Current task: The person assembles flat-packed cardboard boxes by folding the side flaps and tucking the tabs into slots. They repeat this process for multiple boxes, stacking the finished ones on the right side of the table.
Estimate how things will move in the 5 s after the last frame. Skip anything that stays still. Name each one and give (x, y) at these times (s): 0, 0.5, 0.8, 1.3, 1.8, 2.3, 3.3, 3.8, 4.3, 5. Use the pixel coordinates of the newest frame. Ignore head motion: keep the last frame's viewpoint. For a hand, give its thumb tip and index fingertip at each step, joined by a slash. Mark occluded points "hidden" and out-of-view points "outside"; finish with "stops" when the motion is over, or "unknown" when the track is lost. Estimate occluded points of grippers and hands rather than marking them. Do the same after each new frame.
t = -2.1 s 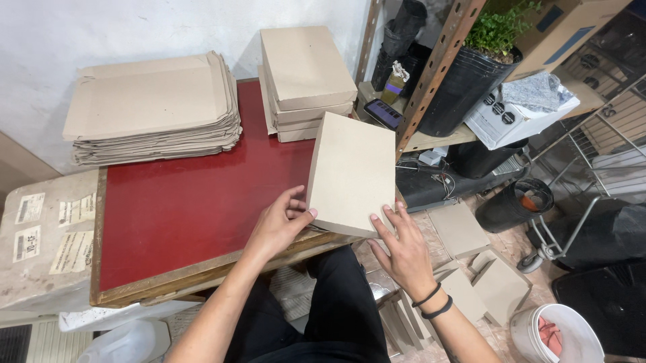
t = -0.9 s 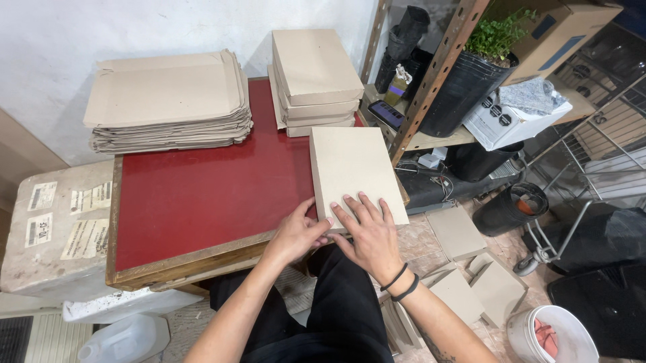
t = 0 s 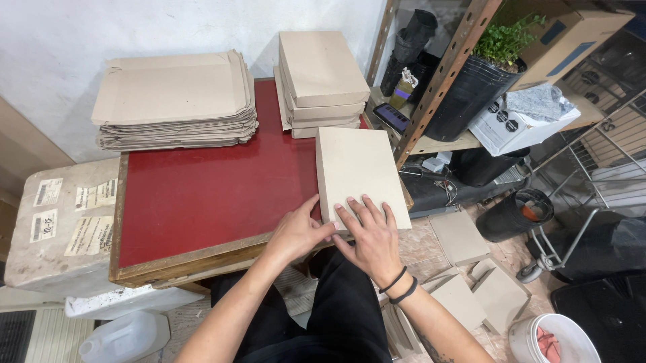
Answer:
closed cardboard box: (360, 179) (358, 178) (357, 178) (348, 186) (342, 193) (336, 194) (339, 192) (338, 190) (338, 96) (319, 61)
left hand: (339, 225)/(316, 198) (326, 226)/(320, 203) (335, 207)/(333, 183) (335, 193)/(328, 166) (349, 184)/(334, 159) (345, 164)/(333, 143) (328, 191)/(328, 185) (318, 190)/(319, 190) (334, 152)/(322, 123) (314, 96)/(314, 80)
right hand: (333, 235)/(336, 208) (331, 234)/(332, 209) (333, 237)/(335, 209) (354, 196)/(358, 171) (348, 171)/(353, 146) (344, 183)/(344, 160) (349, 231)/(348, 202) (361, 243)/(351, 222) (379, 151)/(367, 136) (341, 108)/(344, 78)

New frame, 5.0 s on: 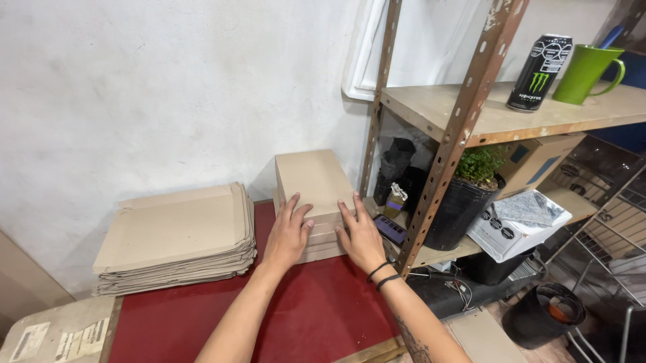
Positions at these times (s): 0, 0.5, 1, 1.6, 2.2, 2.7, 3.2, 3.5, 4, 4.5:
foldable cardboard tray blank: (172, 227) (172, 227) (176, 227) (180, 225) (180, 237) (181, 243) (239, 327) (255, 327) (271, 337) outside
left hand: (311, 221)/(311, 205) (294, 245)/(280, 214) (207, 249)/(202, 245) (190, 262)/(195, 260) (206, 271)/(187, 269) (218, 266)/(223, 269) outside/(290, 358) (265, 356)/(268, 329) outside/(281, 338) (249, 333)/(251, 315)
right hand: (338, 228)/(338, 201) (331, 267)/(333, 239) (322, 285)/(321, 278) (322, 292)/(320, 288) (315, 307)/(315, 304) (315, 302)/(314, 302) (321, 288)/(320, 288) (323, 282)/(319, 283) (290, 315)/(285, 300) (290, 344)/(286, 337)

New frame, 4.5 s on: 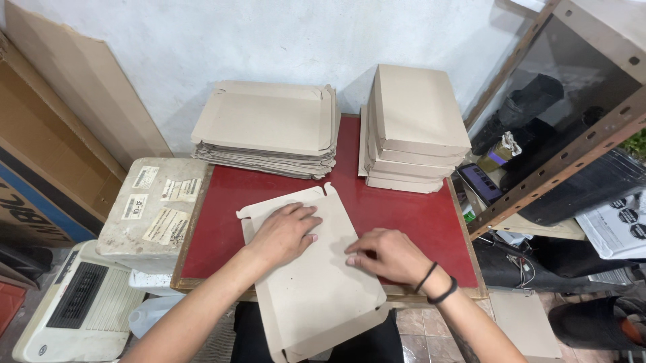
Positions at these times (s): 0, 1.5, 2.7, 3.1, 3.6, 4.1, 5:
foldable cardboard tray blank: (311, 270) (317, 272) (313, 271) (291, 266) (289, 252) (292, 253) (293, 255)
left hand: (314, 237)/(318, 223) (333, 206)/(333, 209) (334, 212)/(325, 206) (343, 252)/(347, 237) (324, 209)/(324, 195) (326, 209)/(331, 208) (327, 209)/(329, 209)
right hand: (351, 260)/(347, 252) (356, 204)/(352, 199) (360, 213)/(363, 211) (357, 208)/(357, 200) (354, 207)/(351, 199) stops

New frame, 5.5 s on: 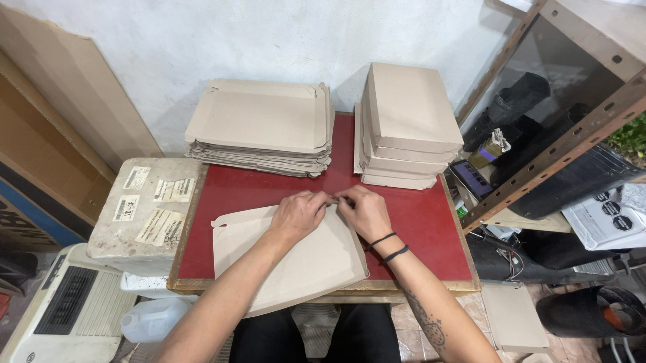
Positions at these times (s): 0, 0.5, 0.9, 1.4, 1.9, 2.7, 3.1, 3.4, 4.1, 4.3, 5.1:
foldable cardboard tray blank: (290, 252) (293, 249) (303, 251) (302, 251) (307, 255) (309, 256) (309, 256) (310, 255) (299, 254) (283, 254) (287, 242)
left hand: (324, 206)/(324, 204) (321, 216)/(315, 216) (324, 254)/(331, 241) (326, 222)/(333, 212) (325, 200)/(331, 189) (321, 196)/(328, 194) (322, 196)/(326, 196) (323, 196)/(325, 196) (327, 206)/(322, 203) (323, 222)/(314, 212) (329, 232)/(330, 226)
right hand: (341, 201)/(338, 197) (356, 209)/(353, 204) (359, 208)/(355, 204) (350, 201)/(349, 186) (352, 197)/(349, 187) (352, 193)/(350, 190) (345, 192)/(346, 189) (336, 195)/(336, 192) (348, 203)/(348, 200) (351, 217)/(355, 216) (347, 198)/(342, 192)

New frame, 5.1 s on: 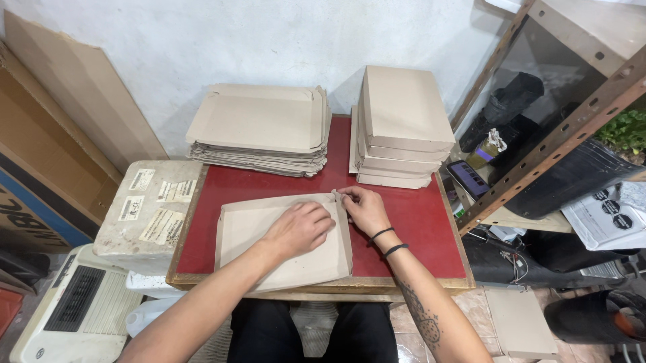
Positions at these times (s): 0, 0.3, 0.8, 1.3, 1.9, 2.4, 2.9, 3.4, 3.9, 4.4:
foldable cardboard tray blank: (284, 241) (284, 238) (285, 238) (284, 240) (298, 236) (330, 249) (423, 248) (431, 248) stops
left hand: (326, 231)/(327, 226) (322, 201)/(327, 195) (322, 202)/(324, 203) (323, 200)/(323, 200) (312, 230)/(313, 220) (335, 228)/(327, 234) (291, 221)/(296, 216) (277, 223)/(281, 220) stops
right hand: (344, 198)/(339, 193) (347, 199)/(342, 194) (348, 196)/(343, 192) (339, 197)/(336, 194) (355, 191)/(354, 188) (346, 232)/(342, 223) (394, 242)/(403, 223) (391, 222)/(393, 208) (304, 165)/(304, 152) (310, 157)/(295, 152)

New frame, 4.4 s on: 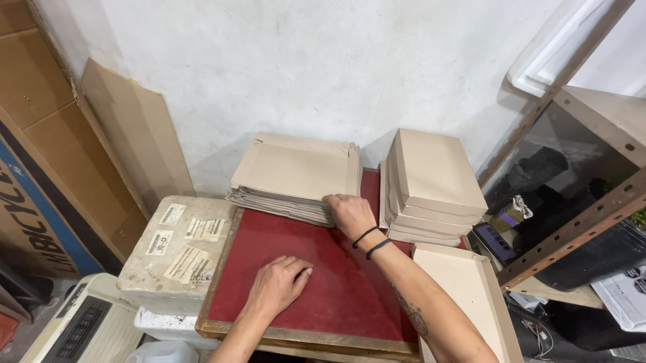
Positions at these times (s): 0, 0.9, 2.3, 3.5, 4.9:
foldable cardboard tray blank: (297, 168) (315, 188) (336, 283) (315, 310) (312, 317)
left hand: (308, 271)/(308, 267) (281, 233)/(275, 218) (322, 302)/(327, 282) (329, 248)/(329, 227) (331, 245)/(331, 245)
right hand: (340, 206)/(326, 200) (357, 221)/(358, 220) (351, 293)/(351, 285) (350, 244)/(347, 237) (344, 241)/(341, 239)

